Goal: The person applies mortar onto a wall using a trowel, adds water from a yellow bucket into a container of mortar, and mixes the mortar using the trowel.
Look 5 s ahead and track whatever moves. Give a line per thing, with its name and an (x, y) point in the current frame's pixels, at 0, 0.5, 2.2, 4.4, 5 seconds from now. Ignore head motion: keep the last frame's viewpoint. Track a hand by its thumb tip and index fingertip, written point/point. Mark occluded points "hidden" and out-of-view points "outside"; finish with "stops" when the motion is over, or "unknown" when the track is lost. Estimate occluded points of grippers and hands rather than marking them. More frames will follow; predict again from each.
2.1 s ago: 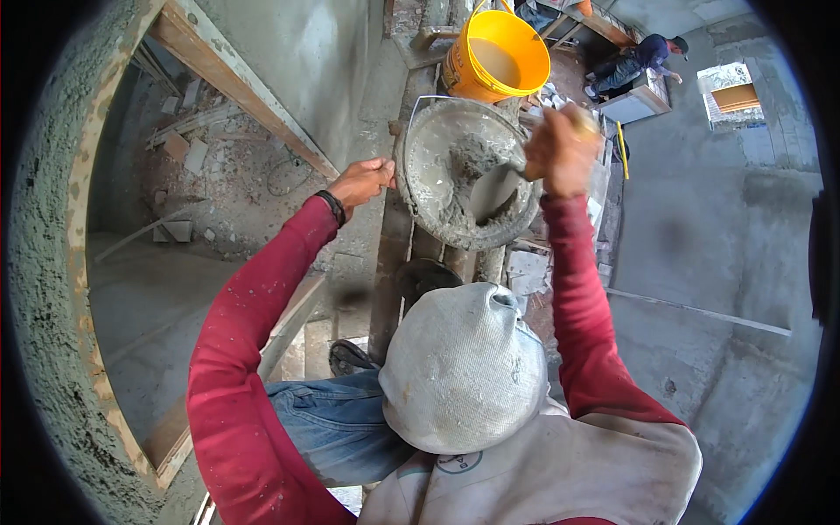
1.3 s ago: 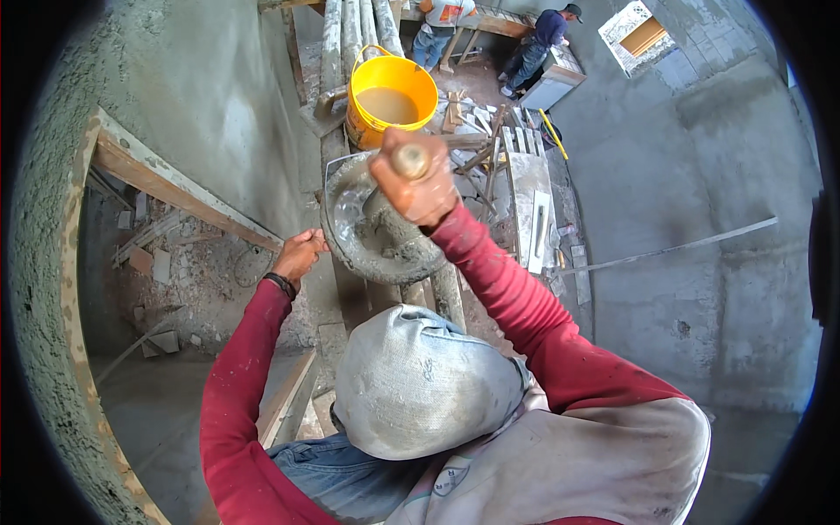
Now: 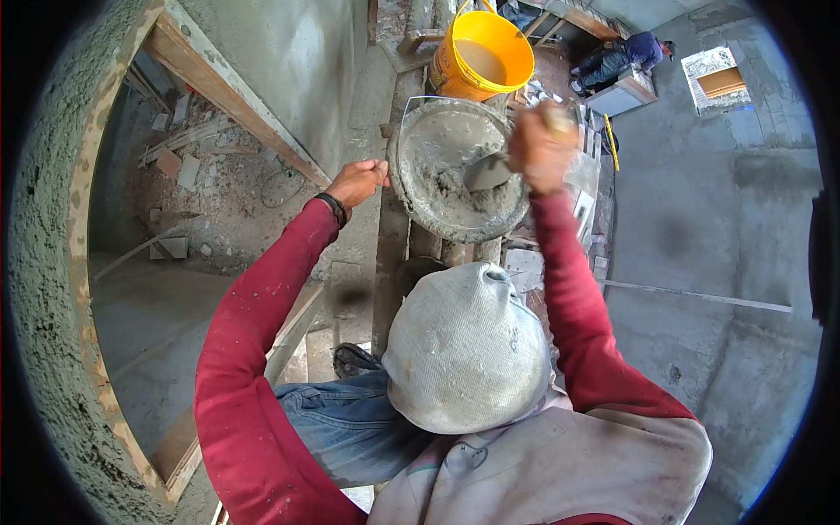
wooden-handled metal trowel: (509, 163) (503, 135) (500, 110) (450, 144) (498, 140)
right hand: (516, 101)/(524, 113) (488, 80)/(494, 96) (565, 59)/(545, 52) (446, 95)/(452, 89) (515, 70)/(513, 85)

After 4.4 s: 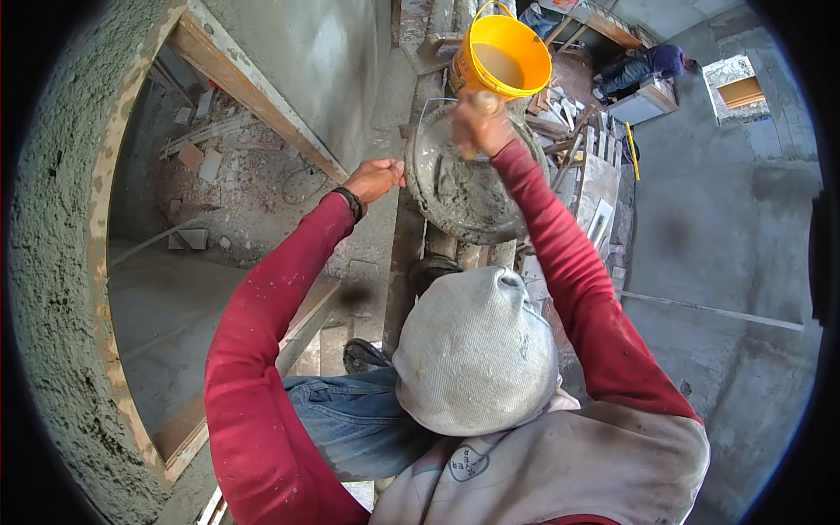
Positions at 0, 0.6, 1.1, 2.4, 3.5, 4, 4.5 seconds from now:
wooden-handled metal trowel: (471, 144) (519, 142) (506, 148) (528, 159) (511, 85) hidden hidden
left hand: (409, 159)/(406, 172) (400, 161)/(403, 174) (402, 161)/(405, 173) (409, 162)/(412, 170) (404, 157)/(405, 163) (407, 148)/(411, 154) (397, 163)/(405, 160)
right hand: (469, 96)/(475, 90) (536, 74)/(535, 89) (510, 103)/(511, 112) (519, 112)/(528, 111) (511, 61)/(528, 67) (496, 106)/(507, 89) (463, 94)/(459, 76)

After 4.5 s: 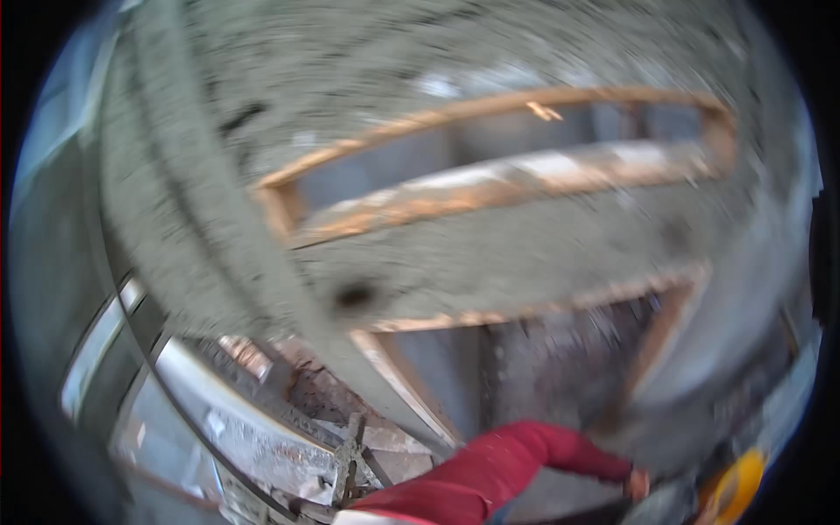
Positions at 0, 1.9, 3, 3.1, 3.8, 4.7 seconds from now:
left hand: (640, 495)/(642, 499) (682, 437)/(669, 428) (611, 414)/(608, 408) (618, 420)/(614, 414) (614, 419)/(613, 413) (607, 417)/(604, 412)

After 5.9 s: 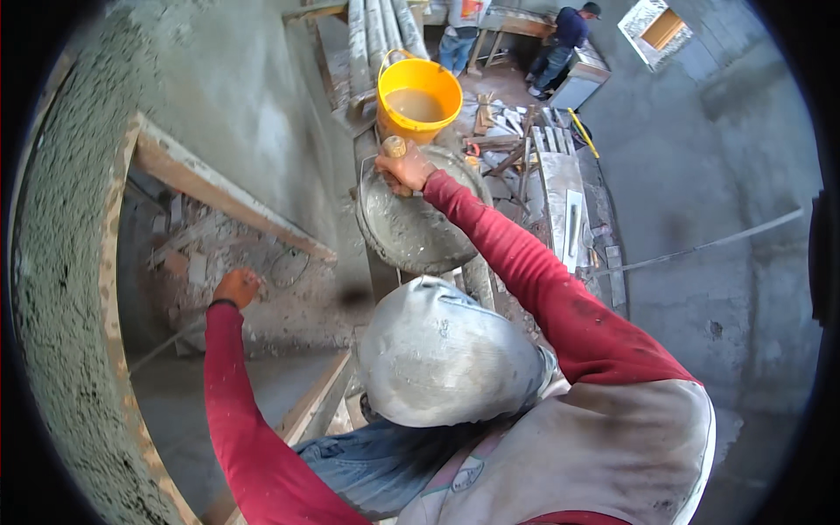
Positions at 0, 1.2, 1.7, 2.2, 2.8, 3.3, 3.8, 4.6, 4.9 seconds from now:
wooden-handled metal trowel: (394, 171) (433, 170) (424, 155) (435, 162) (388, 167) (469, 158) (438, 121) (442, 167) (448, 121)
right hand: (387, 153)/(383, 146) (425, 105)/(439, 113) (410, 109)/(412, 106) (432, 105)/(435, 116) (390, 112)/(393, 123) (493, 82)/(500, 103) (433, 56)/(441, 67) (430, 125)/(431, 122) (439, 78)/(447, 86)

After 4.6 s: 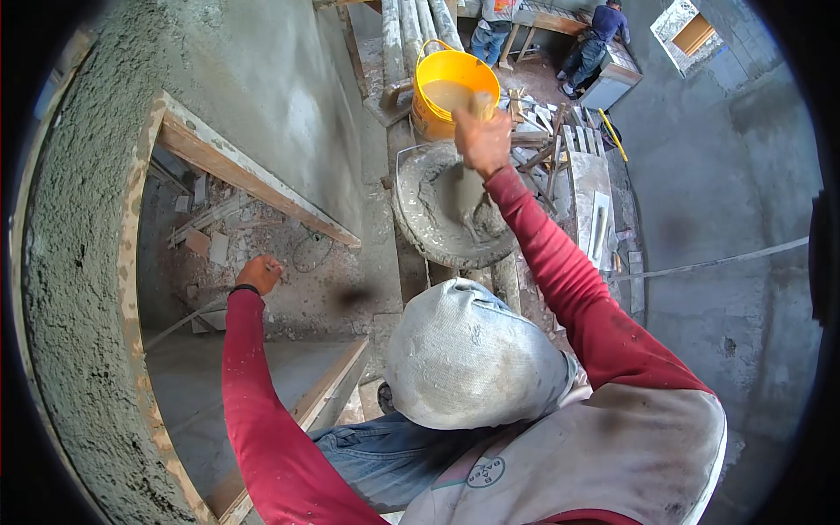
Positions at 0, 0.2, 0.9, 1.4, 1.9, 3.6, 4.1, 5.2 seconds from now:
wooden-handled metal trowel: (472, 164) (480, 117) (480, 190) (482, 145) (483, 201) (464, 162) (481, 191) (479, 191)
left hand: (280, 266)/(275, 267) (273, 271)/(268, 272) (279, 276)/(268, 284) (273, 264)/(266, 269) stops
right hand: (461, 121)/(462, 118) (472, 74)/(479, 82) (466, 142)/(471, 144) (466, 114)/(473, 120) (473, 152)/(476, 149) (452, 128)/(452, 128) (476, 147)/(484, 146) (476, 124)/(484, 128)

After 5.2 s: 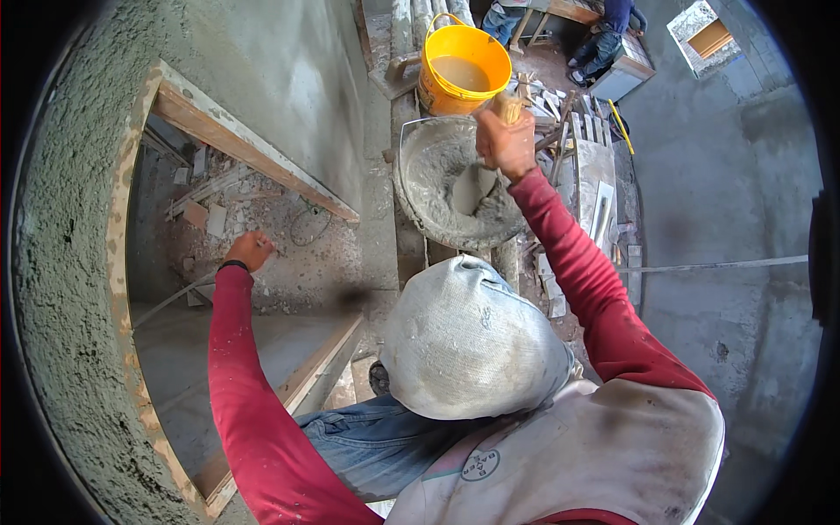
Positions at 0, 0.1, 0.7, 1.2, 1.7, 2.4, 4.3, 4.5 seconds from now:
wooden-handled metal trowel: (483, 168) (480, 145) (487, 141) (484, 117) (484, 143) (455, 114) (477, 114) (422, 142)
left hand: (270, 242)/(264, 245) (268, 239)/(263, 241) (257, 243)/(252, 247) (260, 247)/(254, 251) (260, 239)/(255, 244) (260, 247)/(254, 249) (256, 249)/(251, 252) (261, 257)/(255, 257)
right hand: (484, 100)/(492, 104) (492, 76)/(498, 86) (494, 100)/(498, 102) (483, 55)/(491, 68) (482, 87)/(489, 98) (454, 76)/(460, 71) (511, 45)/(504, 64) (418, 92)/(422, 104)

